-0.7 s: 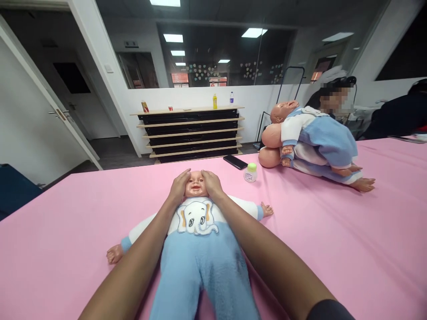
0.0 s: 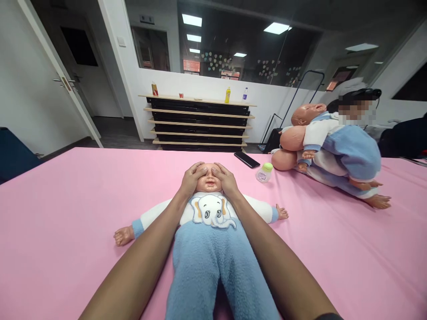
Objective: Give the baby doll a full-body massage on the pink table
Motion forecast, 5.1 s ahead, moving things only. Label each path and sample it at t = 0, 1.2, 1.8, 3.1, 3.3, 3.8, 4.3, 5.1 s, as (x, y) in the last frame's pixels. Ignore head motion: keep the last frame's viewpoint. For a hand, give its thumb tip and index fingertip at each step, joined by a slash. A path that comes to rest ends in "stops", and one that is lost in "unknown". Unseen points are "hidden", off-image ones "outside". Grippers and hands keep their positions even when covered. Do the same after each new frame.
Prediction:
left hand: (206, 169)/(205, 163) (206, 169)/(205, 162) (206, 169)/(205, 163) (199, 166)/(204, 163) (204, 169)/(205, 163) (198, 167)/(203, 163) (200, 167)/(204, 164) (212, 190)/(205, 165)
right hand: (214, 168)/(214, 162) (215, 168)/(214, 163) (216, 168)/(215, 163) (220, 166)/(216, 163) (217, 168)/(215, 163) (222, 166)/(218, 163) (206, 189)/(219, 162) (217, 188)/(220, 164)

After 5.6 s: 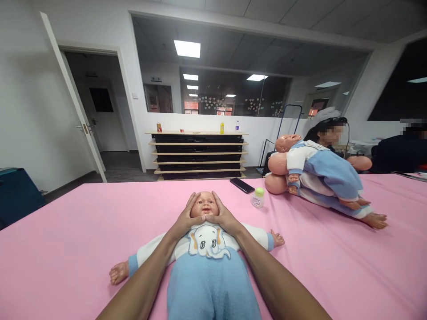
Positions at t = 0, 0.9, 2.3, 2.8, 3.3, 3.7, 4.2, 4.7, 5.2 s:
left hand: (205, 217)/(199, 194) (204, 216)/(199, 194) (206, 216)/(198, 194) (200, 207)/(198, 194) (200, 207)/(197, 193) (205, 215)/(198, 193) (199, 206)/(198, 193) (199, 205)/(199, 193) (201, 208)/(198, 193)
right hand: (208, 217)/(214, 192) (208, 216)/(214, 192) (208, 214)/(215, 192) (217, 201)/(214, 191) (207, 212)/(215, 192) (204, 219)/(215, 192) (215, 203)/(215, 192) (213, 204)/(214, 192) (210, 209)/(215, 192)

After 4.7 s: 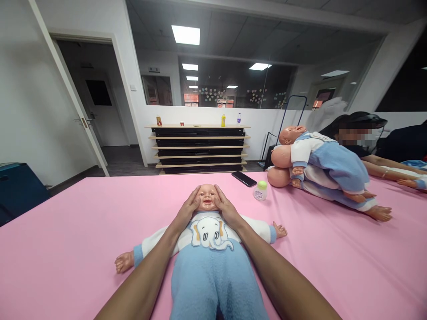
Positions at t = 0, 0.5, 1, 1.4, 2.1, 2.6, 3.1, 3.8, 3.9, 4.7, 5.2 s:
left hand: (201, 198)/(201, 186) (203, 201)/(200, 186) (207, 209)/(199, 186) (197, 195)/(198, 187) (200, 198)/(198, 187) (202, 202)/(198, 187) (206, 207)/(199, 186) (206, 208)/(198, 186) (204, 205)/(199, 186) (200, 201)/(203, 194) (203, 204)/(203, 191)
right hand: (215, 197)/(216, 185) (212, 202)/(216, 185) (211, 207)/(217, 185) (218, 197)/(216, 185) (218, 197)/(216, 184) (215, 203)/(216, 185) (211, 208)/(217, 185) (210, 209)/(217, 185) (213, 205)/(216, 185) (215, 198)/(209, 195) (210, 204)/(214, 188)

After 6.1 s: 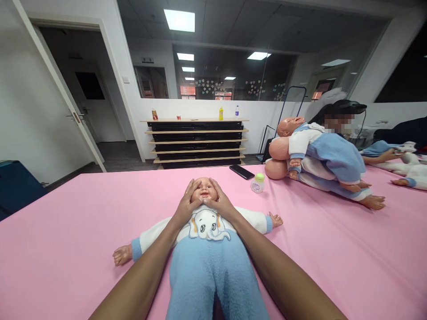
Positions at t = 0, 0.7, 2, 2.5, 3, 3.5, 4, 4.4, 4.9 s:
left hand: (202, 197)/(200, 182) (203, 198)/(200, 182) (194, 189)/(200, 182) stops
right hand: (207, 199)/(211, 179) (208, 198)/(212, 179) (216, 187)/(212, 178) stops

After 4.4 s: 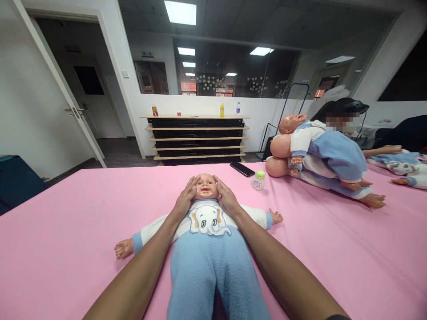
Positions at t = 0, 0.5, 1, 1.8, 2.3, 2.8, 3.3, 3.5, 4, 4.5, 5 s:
left hand: (196, 186)/(200, 177) (196, 186)/(200, 177) (199, 188)/(200, 177) (201, 190)/(199, 178) (199, 188)/(200, 177) (205, 194)/(199, 177) (198, 188)/(200, 177) (205, 194)/(199, 177) stops
right hand: (215, 184)/(213, 174) (214, 185)/(213, 175) (215, 184)/(213, 175) (215, 186)/(213, 176) (213, 186)/(213, 176) (212, 187)/(212, 176) (206, 195)/(213, 175) (211, 192)/(213, 176) (206, 198)/(216, 175) stops

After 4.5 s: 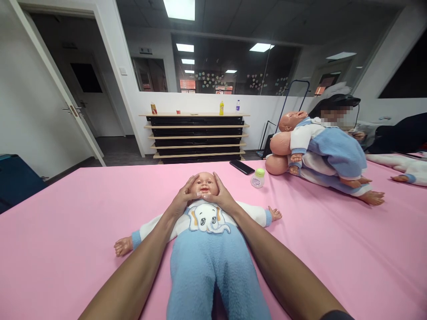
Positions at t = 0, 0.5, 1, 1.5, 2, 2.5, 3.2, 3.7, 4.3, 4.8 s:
right hand: (206, 196)/(216, 172) (205, 195)/(215, 173) (211, 191)/(214, 173) (207, 196)/(215, 173) (213, 190)/(214, 173) (207, 196)/(215, 173) (208, 194)/(215, 173) (211, 189)/(214, 173) (208, 194)/(215, 173) (212, 187)/(214, 173)

